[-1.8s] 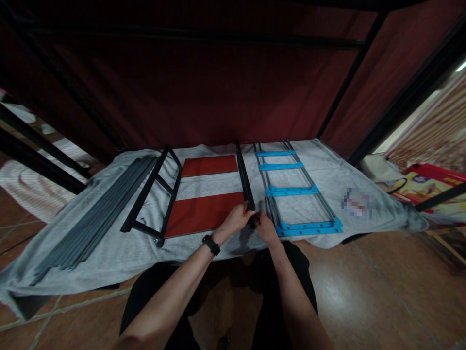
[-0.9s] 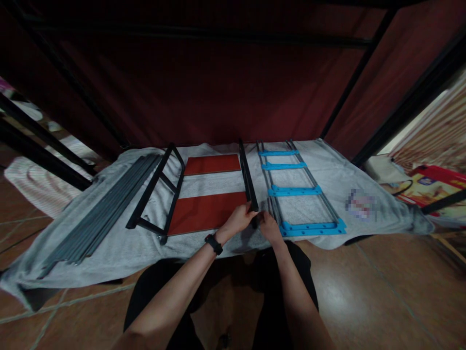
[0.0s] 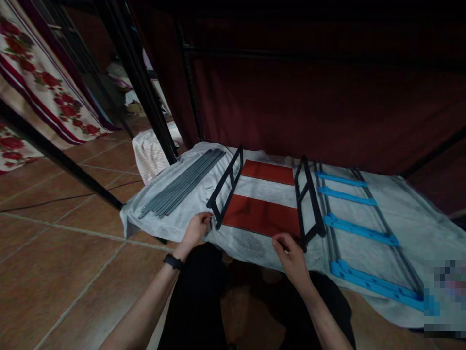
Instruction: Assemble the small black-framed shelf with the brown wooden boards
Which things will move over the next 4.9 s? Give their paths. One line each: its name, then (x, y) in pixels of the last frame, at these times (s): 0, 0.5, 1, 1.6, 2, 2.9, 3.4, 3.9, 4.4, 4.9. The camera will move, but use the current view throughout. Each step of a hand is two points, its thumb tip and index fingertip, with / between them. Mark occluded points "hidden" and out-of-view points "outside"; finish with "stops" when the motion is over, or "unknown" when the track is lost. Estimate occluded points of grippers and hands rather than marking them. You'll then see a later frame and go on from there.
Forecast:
right hand: (277, 241)/(275, 241) (217, 215)/(215, 209) stops

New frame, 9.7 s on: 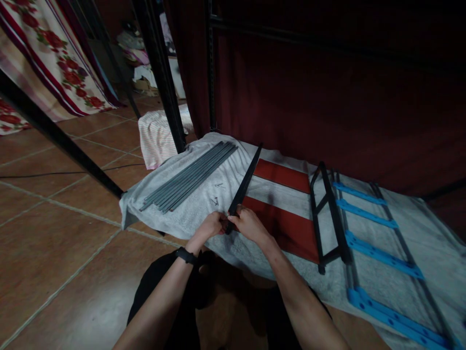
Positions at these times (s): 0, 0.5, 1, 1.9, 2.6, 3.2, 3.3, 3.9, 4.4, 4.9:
wide brown wooden board: (280, 227) (280, 227) (280, 227) (280, 227) (273, 225) (280, 228) (281, 229) (282, 231) (280, 230) (282, 237)
left hand: (225, 226)/(227, 227) (224, 226)/(226, 226) (224, 226)/(226, 227) (236, 221)/(233, 223) (232, 219)/(232, 221) (234, 220)/(234, 219) (235, 220)/(235, 219) (241, 221)/(239, 214) (244, 222)/(241, 215) (244, 229)/(243, 220)
right hand: (230, 218)/(227, 216) (230, 218)/(228, 217) (230, 218)/(227, 217) (257, 218)/(251, 212) (278, 204)/(279, 208) (287, 213)/(291, 212) (290, 215)/(293, 215) (291, 214)/(291, 214) (323, 236)/(315, 231) (328, 250)/(320, 243)

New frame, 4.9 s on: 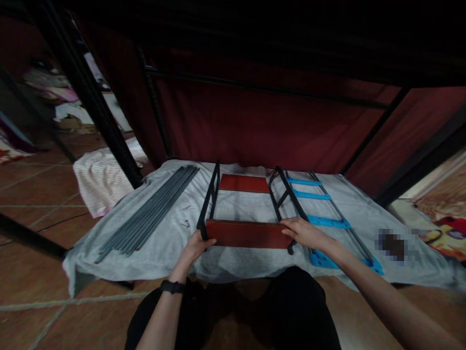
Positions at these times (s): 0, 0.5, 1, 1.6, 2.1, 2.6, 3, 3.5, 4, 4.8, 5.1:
left hand: (217, 240)/(215, 233) (218, 237)/(213, 229) (217, 231)/(211, 225) (218, 231)/(212, 224) (216, 233)/(212, 225) (211, 238)/(212, 223) (204, 243)/(210, 222) (200, 248)/(205, 247) (204, 245)/(203, 246) (205, 243)/(204, 241) (205, 242)/(203, 246)
right hand: (282, 230)/(277, 228) (281, 232)/(274, 224) (293, 230)/(292, 212) (297, 235)/(299, 216) (272, 229)/(265, 215) (227, 230)/(219, 213) (215, 230)/(198, 221) (219, 227)/(199, 223) (221, 225)/(201, 219) stops

